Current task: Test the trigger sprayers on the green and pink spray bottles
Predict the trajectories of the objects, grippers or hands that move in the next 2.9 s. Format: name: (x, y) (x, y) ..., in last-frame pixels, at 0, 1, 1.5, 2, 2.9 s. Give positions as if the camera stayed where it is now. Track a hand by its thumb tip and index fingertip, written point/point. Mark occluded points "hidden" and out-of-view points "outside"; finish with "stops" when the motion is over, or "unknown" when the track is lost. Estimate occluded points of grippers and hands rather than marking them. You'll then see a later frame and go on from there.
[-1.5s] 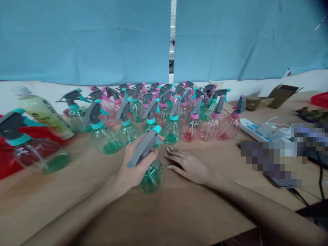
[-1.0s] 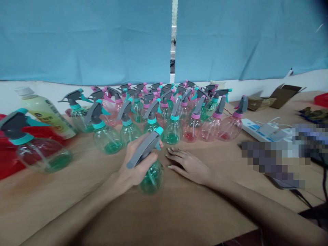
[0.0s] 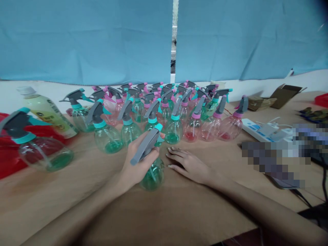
green spray bottle with grey trigger head: (150, 165) (150, 165) (149, 166) (150, 165) (96, 180)
left hand: (158, 148)/(163, 136) (158, 147)/(163, 136) (158, 147)/(161, 145) (160, 146)/(163, 143) (89, 164)/(93, 155)

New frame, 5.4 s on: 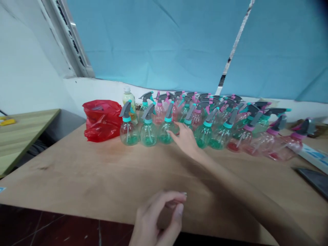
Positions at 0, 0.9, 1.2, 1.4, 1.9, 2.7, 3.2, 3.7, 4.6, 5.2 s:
green spray bottle with grey trigger head: (167, 128) (175, 146) (195, 159) (209, 160) (223, 158) (216, 150) stops
left hand: (180, 208)/(187, 205) (171, 155)/(166, 149) (213, 154)/(199, 132) (230, 149)/(220, 135) (233, 144)/(238, 137) (224, 139)/(232, 127) (224, 139)/(232, 132) (225, 139)/(231, 135) (225, 138)/(229, 135) (225, 138)/(231, 131)
right hand: (170, 131)/(173, 122) (174, 152)/(181, 140) (193, 169)/(197, 153) (207, 171)/(212, 149) (233, 173)/(226, 154) (222, 164)/(216, 153) stops

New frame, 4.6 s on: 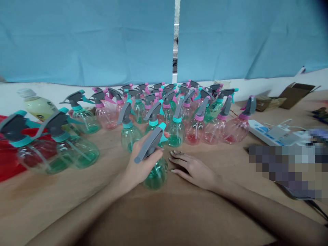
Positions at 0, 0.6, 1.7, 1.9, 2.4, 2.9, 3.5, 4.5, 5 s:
left hand: (161, 148)/(166, 143) (161, 148)/(168, 137) (158, 152)/(164, 149) (158, 151)/(164, 149) (161, 149)/(167, 139) (161, 149)/(166, 144) (161, 149)/(166, 143) (159, 150)/(162, 147) (159, 150)/(166, 141)

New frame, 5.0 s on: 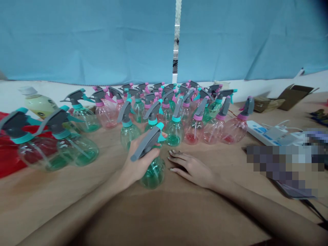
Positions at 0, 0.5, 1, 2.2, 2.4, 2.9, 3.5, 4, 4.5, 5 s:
left hand: (157, 148)/(165, 140) (159, 147)/(164, 137) (158, 147)/(163, 144) (158, 148)/(164, 140) (158, 148)/(164, 141) (157, 149)/(160, 148) (158, 148)/(165, 135) (159, 147)/(165, 135) (159, 147)/(164, 135) (159, 148)/(163, 144)

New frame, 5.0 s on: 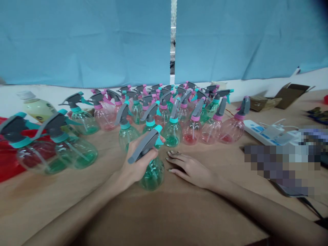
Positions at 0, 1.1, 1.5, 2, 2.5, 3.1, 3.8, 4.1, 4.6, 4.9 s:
green spray bottle with grey trigger head: (150, 165) (151, 165) (151, 165) (132, 170) (92, 158) (99, 144) (103, 140) stops
green spray bottle with grey trigger head: (128, 133) (128, 133) (128, 133) (128, 133) (128, 133) (127, 137) (134, 160) (155, 170) (170, 167) (168, 164)
right hand: (172, 172)/(166, 159) (172, 172)/(165, 160) (171, 172)/(165, 160) (162, 168)/(160, 161) (121, 147)/(128, 132) (117, 142)/(132, 131) (122, 174)/(142, 150) (152, 181)/(160, 158) (161, 186)/(172, 158) (187, 174)/(183, 156)

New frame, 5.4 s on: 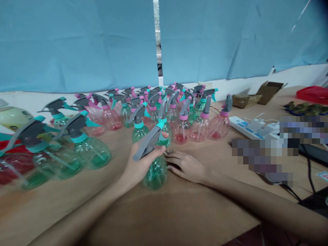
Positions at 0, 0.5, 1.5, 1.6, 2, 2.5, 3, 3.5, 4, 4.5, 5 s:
left hand: (165, 147)/(167, 138) (166, 148)/(170, 138) (163, 153)/(169, 149) (162, 153)/(168, 151) (161, 152)/(170, 146) (162, 149)/(168, 143) (163, 150)/(172, 142) (163, 150)/(169, 138) (162, 152)/(170, 145) (161, 154)/(166, 152) (162, 148)/(165, 139)

